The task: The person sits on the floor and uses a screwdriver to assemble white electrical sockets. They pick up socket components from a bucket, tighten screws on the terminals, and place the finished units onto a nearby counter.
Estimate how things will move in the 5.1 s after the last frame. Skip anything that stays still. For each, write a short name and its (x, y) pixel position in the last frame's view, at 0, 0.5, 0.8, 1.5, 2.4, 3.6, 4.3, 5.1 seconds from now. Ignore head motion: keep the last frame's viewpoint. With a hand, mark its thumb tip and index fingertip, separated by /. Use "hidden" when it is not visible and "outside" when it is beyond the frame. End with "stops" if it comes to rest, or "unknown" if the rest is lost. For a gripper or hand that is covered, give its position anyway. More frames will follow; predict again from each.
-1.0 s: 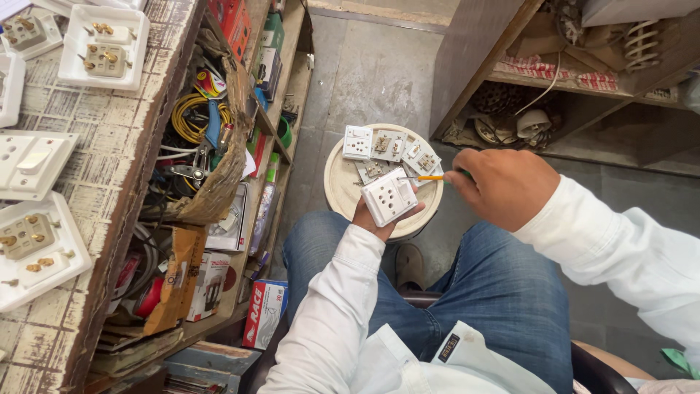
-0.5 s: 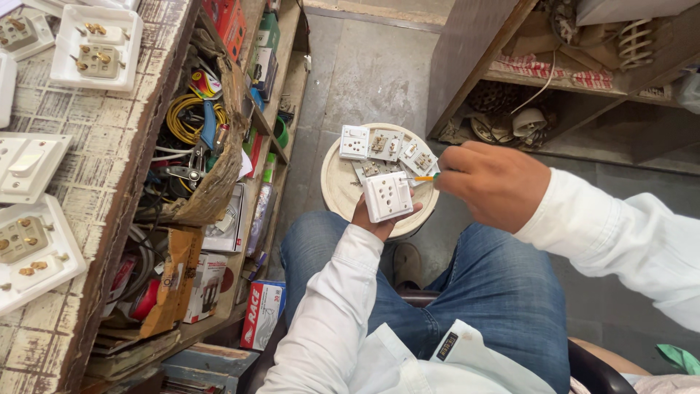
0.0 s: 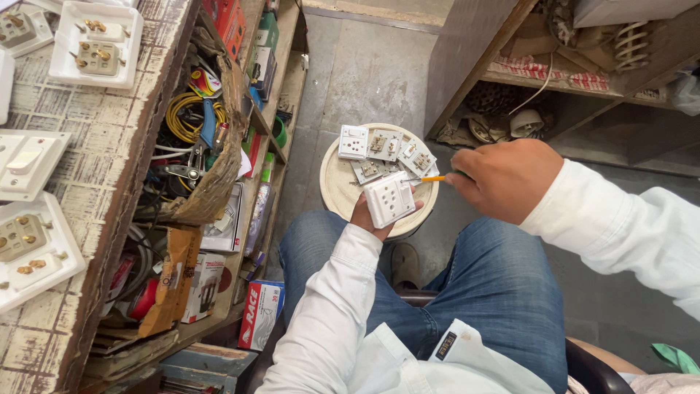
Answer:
yellow and green screwdriver: (440, 178) (449, 184) (446, 179) (444, 184) (439, 191) (457, 119) (438, 152) (423, 172)
left hand: (377, 181)/(395, 173) (377, 183)/(397, 175) (376, 181)/(397, 174) (371, 182)/(394, 174) (378, 182)/(395, 177) (381, 182)/(387, 178) (391, 190)/(394, 184) (391, 183)/(390, 186)
right hand: (454, 184)/(466, 173) (459, 183)/(476, 182) (460, 196)/(472, 184) (463, 195)/(460, 184) (467, 211)/(455, 195) (451, 160)/(457, 159) (408, 187)/(424, 187) (399, 188)/(394, 186)

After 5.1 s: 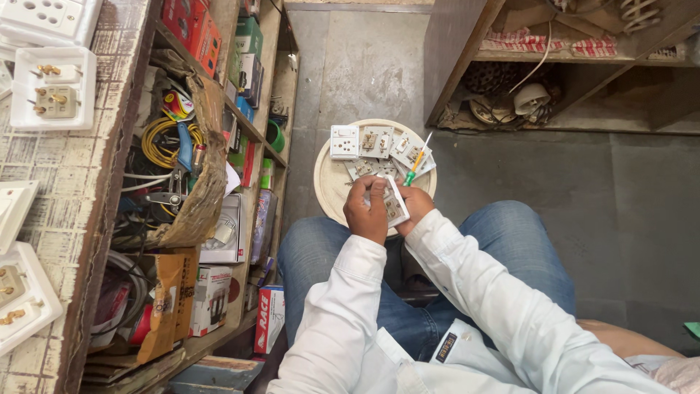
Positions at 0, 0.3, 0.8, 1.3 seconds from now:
white switch socket unit: (387, 201) (389, 201) (400, 205) (402, 203)
yellow and green screwdriver: (416, 164) (411, 163) (428, 168) (435, 168)
left hand: (379, 181)/(379, 183) (382, 183)/(384, 183) (405, 195)/(403, 192) (402, 195)/(400, 194)
right hand: (393, 183)/(388, 181) (394, 182)/(382, 177) (402, 184)/(394, 178) (408, 186)/(411, 182)

